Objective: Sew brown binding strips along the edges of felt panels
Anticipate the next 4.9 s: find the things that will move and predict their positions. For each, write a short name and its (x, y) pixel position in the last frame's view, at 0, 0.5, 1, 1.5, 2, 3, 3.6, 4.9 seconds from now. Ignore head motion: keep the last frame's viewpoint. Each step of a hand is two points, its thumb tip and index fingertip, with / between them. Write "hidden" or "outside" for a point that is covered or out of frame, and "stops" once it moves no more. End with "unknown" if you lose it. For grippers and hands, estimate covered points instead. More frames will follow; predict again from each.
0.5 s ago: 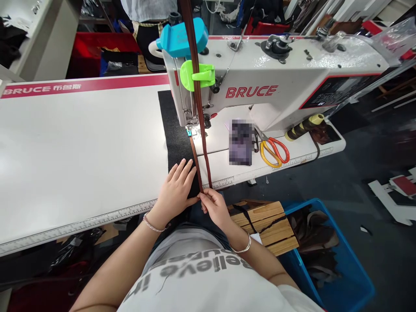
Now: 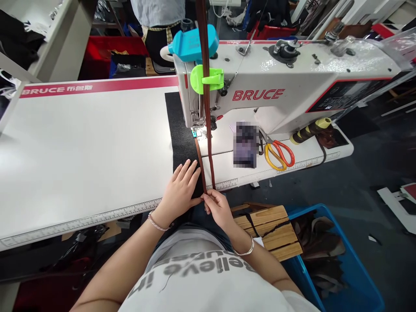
black felt panel: hidden (184, 151) (183, 149) (181, 150) (182, 158) (180, 162) (178, 162) (187, 156)
right hand: (204, 194)/(203, 200) (205, 193)/(203, 200) (207, 191)/(204, 198) (201, 197)/(199, 203) (182, 206)/(183, 205) (226, 209)/(221, 203) (248, 164)/(255, 152) (219, 201)/(217, 199)

